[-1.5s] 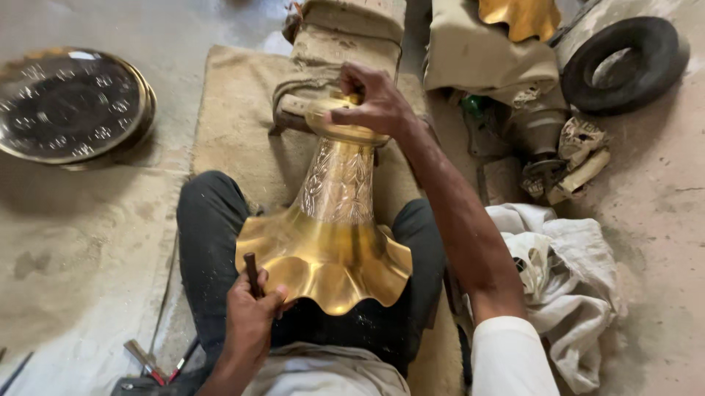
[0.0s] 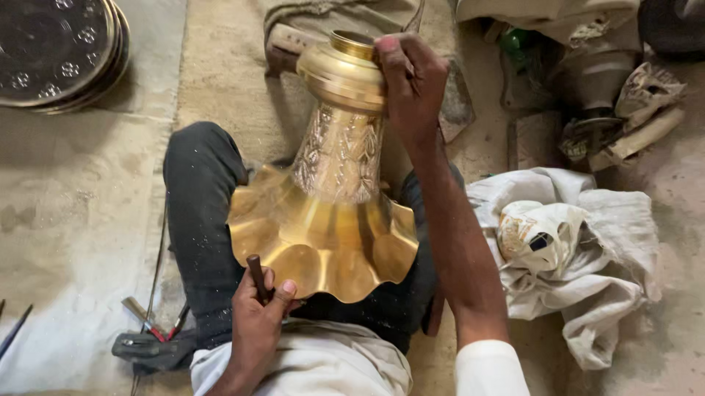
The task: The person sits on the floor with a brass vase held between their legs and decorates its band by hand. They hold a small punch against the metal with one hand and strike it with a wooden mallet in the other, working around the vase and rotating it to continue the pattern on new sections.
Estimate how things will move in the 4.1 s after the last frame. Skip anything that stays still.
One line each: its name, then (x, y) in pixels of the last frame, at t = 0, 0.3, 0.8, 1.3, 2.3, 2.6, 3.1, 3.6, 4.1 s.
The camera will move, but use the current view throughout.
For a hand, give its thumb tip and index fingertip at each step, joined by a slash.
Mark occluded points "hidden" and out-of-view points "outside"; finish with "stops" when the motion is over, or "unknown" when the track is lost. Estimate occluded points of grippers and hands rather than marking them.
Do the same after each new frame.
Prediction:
small dark metal punch: (258, 278) (227, 267) (303, 174) (346, 182) (353, 190) (358, 195) (354, 195) (343, 184) (338, 187)
wooden stick mallet: (435, 311) (435, 311) (467, 280) (500, 248) (449, 205) (429, 200) (415, 196) (400, 172) (420, 149)
left hand: (291, 281)/(276, 286) (253, 282)/(243, 269) (313, 203)/(319, 178) (345, 205)/(355, 182) (349, 208)/(364, 180) (351, 213)/(369, 183) (349, 204)/(365, 178) (340, 202)/(346, 178) (329, 206)/(339, 171)
right hand: (386, 43)/(376, 47) (472, 133)/(471, 112) (451, 273)/(456, 270) (469, 276)/(494, 265) (460, 259)/(484, 221) (462, 247)/(472, 204) (475, 228)/(476, 198) (464, 202)/(454, 163) (453, 206)/(457, 158)

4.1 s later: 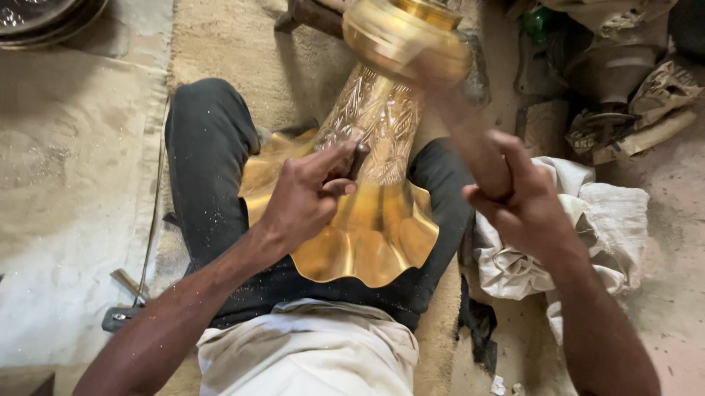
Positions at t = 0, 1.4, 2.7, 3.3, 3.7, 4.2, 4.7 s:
small dark metal punch: (357, 162) (373, 176) (352, 159) (341, 161) (337, 161) stops
wooden stick mallet: (465, 130) (484, 170) (424, 124) (375, 99) (382, 115) (377, 108) (385, 85)
left hand: (345, 182)/(360, 144) (350, 193)/(383, 163) (358, 179)/(355, 138) (350, 182)/(343, 158) (346, 180)/(343, 157) (344, 183)/(339, 156) (341, 181)/(341, 145)
right hand: (472, 191)/(481, 141) (461, 221)/(487, 184) (497, 167)/(485, 124) (440, 156)/(434, 114) (441, 152)/(435, 120) (437, 147)/(439, 125) (446, 155)/(448, 130)

